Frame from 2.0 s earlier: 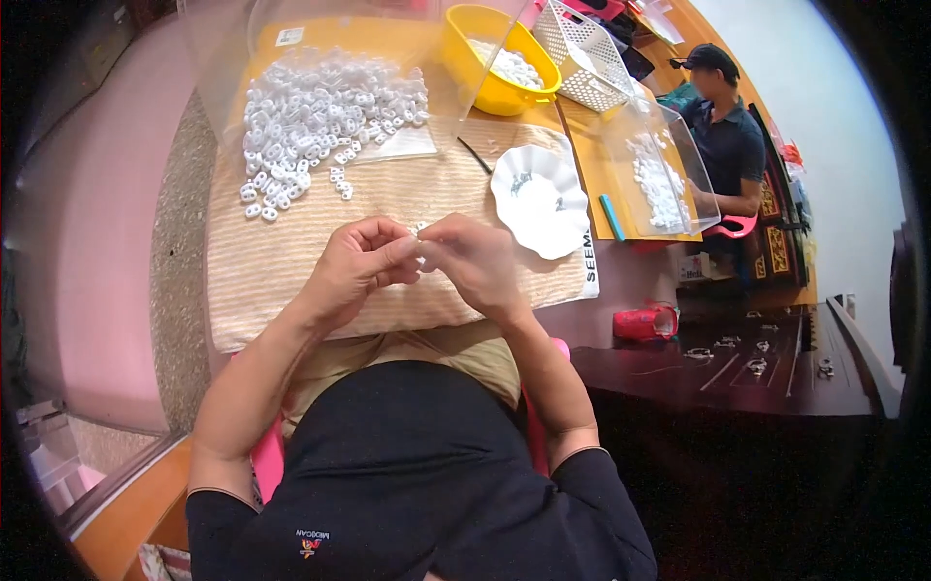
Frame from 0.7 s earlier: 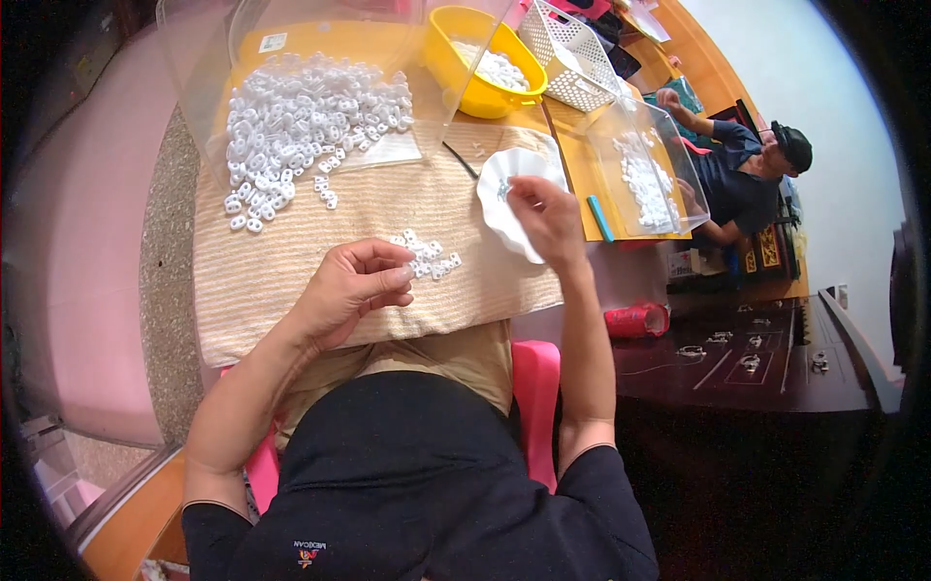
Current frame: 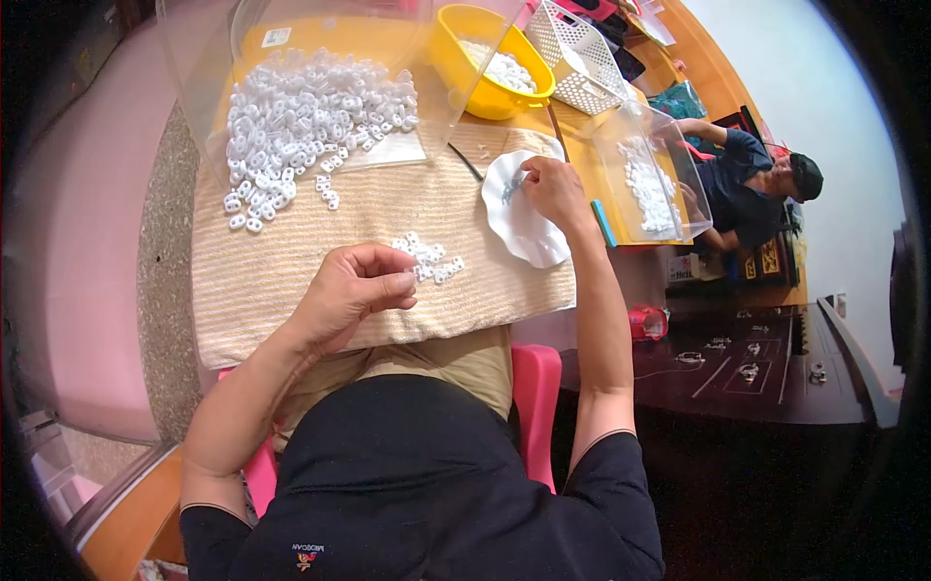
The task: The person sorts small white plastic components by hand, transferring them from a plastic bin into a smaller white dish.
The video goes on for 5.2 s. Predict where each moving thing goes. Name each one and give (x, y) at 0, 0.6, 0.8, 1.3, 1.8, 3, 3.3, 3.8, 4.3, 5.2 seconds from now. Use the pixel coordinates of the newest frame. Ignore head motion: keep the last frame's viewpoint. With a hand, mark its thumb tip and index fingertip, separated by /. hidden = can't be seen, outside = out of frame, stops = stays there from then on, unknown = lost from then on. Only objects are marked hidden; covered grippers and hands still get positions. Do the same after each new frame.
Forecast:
small white plastic two-hole insert: (415, 272) (412, 273) (412, 275) (413, 273) (415, 270) (462, 257) (460, 253) hidden hidden (435, 256)
left hand: (408, 276)/(411, 267) (406, 278)/(409, 268) (406, 279)/(407, 270) (407, 278)/(408, 269) (407, 272)/(412, 265) (457, 256)/(464, 259) (455, 256)/(462, 255) (452, 261)/(454, 258) (442, 255)/(443, 257) (429, 257)/(434, 262)
right hand: (535, 178)/(526, 168) (533, 195)/(527, 189) (532, 201)/(528, 194) (534, 205)/(532, 199) (528, 207)/(525, 202) (470, 260)/(463, 253) (469, 254)/(464, 252) (463, 258)/(460, 254) (546, 211)/(552, 212) (440, 262)/(439, 253)

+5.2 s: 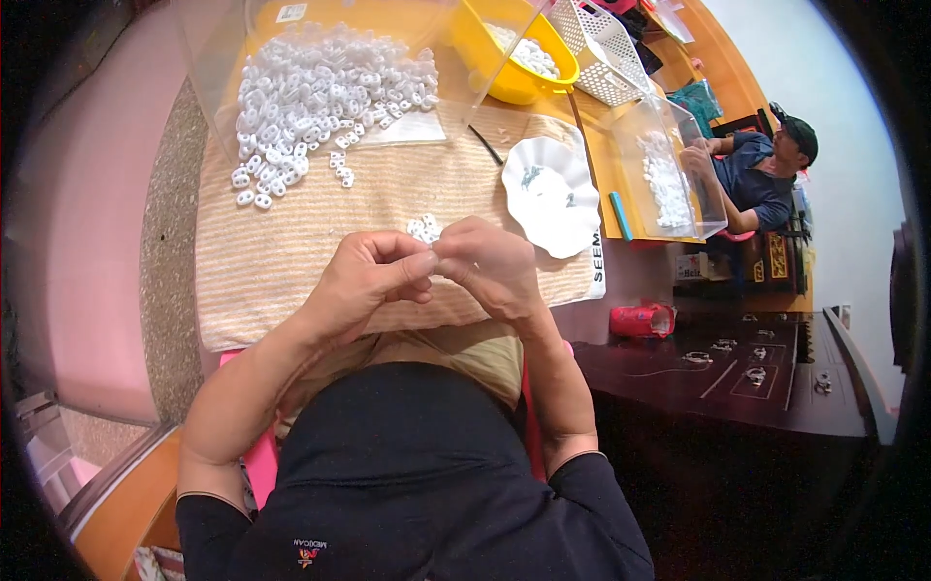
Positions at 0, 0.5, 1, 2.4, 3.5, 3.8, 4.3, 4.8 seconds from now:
small white plastic two-hole insert: (435, 256) (464, 245) (469, 243) (466, 243) hidden hidden (446, 216) (440, 207)
left hand: (429, 257)/(435, 263) (448, 246)/(457, 238) (455, 245)/(462, 237) (456, 251)/(462, 239) (461, 259)/(468, 246) (462, 255)/(466, 245) (436, 220)/(442, 207) (431, 213)/(440, 202)
right hand: (441, 262)/(439, 253) (475, 245)/(470, 240) (480, 247)/(476, 241) (473, 248)/(471, 252) (475, 246)/(474, 255) (476, 242)/(470, 257) (461, 139)/(460, 136) (433, 94)/(430, 91)

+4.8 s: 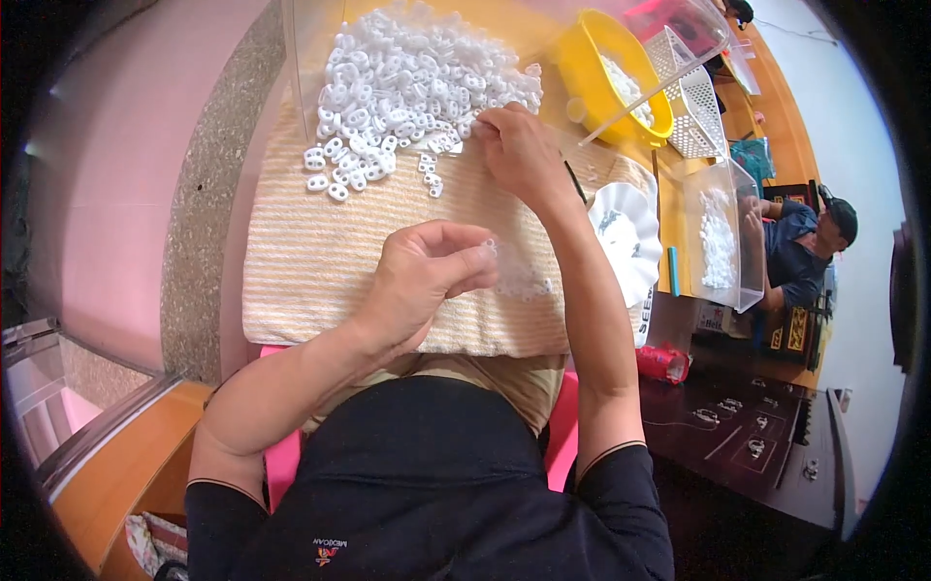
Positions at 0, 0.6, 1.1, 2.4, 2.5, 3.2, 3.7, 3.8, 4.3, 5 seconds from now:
white oval plastic cord lock shell: hidden (502, 156) (516, 198) hidden hidden (507, 235) (502, 239) (502, 239) (495, 245) (498, 249)
right hand: (487, 130)/(484, 126) (508, 158)/(505, 149) (514, 211)/(510, 185) (510, 211)/(504, 204) (510, 211)/(504, 202) (509, 248)/(503, 220) (504, 254)/(495, 224) (504, 254)/(496, 225) (500, 261)/(490, 231) (498, 263)/(491, 235)

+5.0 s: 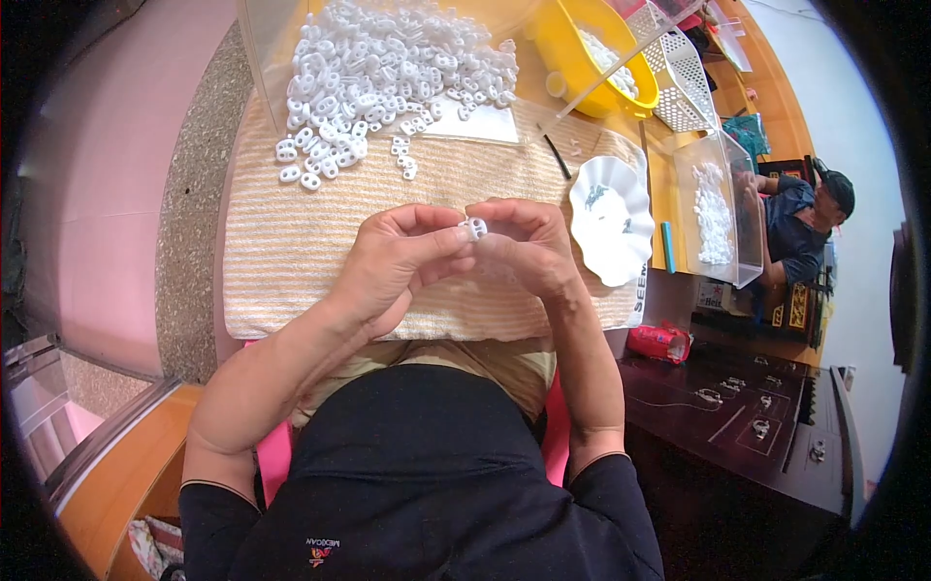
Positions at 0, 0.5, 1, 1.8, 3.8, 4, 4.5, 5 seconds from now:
left hand: (457, 230)/(460, 221) (464, 231)/(460, 224) (469, 241)/(461, 242) (477, 244)/(470, 247) (462, 226)/(451, 229) (461, 223)/(449, 226) (466, 226)/(453, 230) (457, 217)/(446, 219)
right hand: (479, 243)/(470, 215) (487, 244)/(474, 212) (478, 257)/(470, 225) (598, 184)/(605, 173) (568, 210)/(571, 205) (509, 196)/(508, 195) (486, 128)/(475, 116) (501, 199)/(493, 180)

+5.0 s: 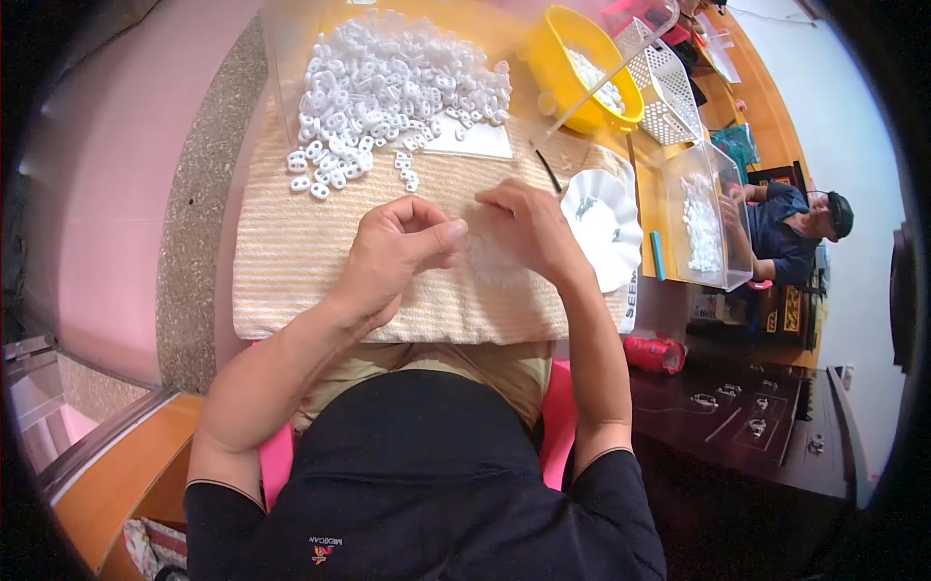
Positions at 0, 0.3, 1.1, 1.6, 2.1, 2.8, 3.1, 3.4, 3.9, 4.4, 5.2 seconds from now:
left hand: (459, 226)/(449, 229) (462, 231)/(451, 233) (478, 253)/(478, 245) (469, 245)/(471, 235) (468, 243)/(468, 237) (467, 243)/(468, 236) (467, 246)/(471, 226) (469, 249)/(469, 233) (469, 249)/(469, 236) (470, 249)/(470, 236) (470, 255)/(472, 242)
right hand: (499, 212)/(492, 195) (505, 251)/(495, 234) (484, 249)/(480, 248) (497, 242)/(489, 229) (508, 233)/(502, 227) (507, 236)/(499, 227) (501, 240)/(493, 232) (490, 247)/(484, 239) (489, 242)/(482, 235) (488, 242)/(481, 235) (483, 246)/(477, 244)

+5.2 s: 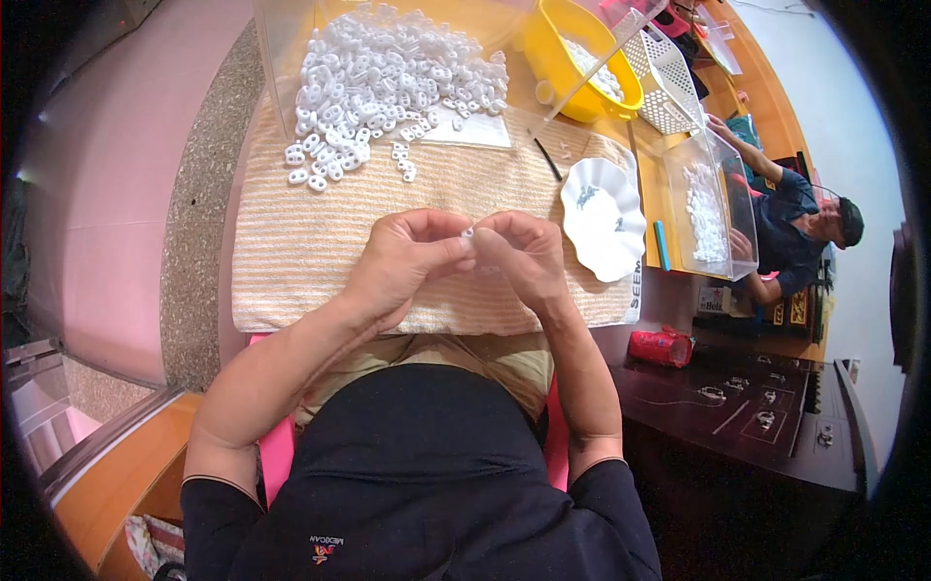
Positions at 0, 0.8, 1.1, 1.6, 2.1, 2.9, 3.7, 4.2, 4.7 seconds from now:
small white plastic two-hole insert: (468, 232) (467, 229) (457, 218) (450, 211) stops
white oval plastic cord lock shell: hidden hidden hidden hidden hidden (446, 135) (470, 167) (485, 189) (495, 197)
left hand: (465, 241)/(468, 229) (465, 238)/(466, 227) (454, 223)/(455, 211) (446, 216)/(447, 205) stops
right hand: (479, 234)/(473, 232) (480, 228)/(474, 234) (500, 188)/(491, 179) (448, 128)/(449, 118) (441, 120)/(440, 110) (452, 137)/(457, 129) (480, 176)/(475, 164) (494, 197)/(487, 178) (495, 210)/(491, 188)

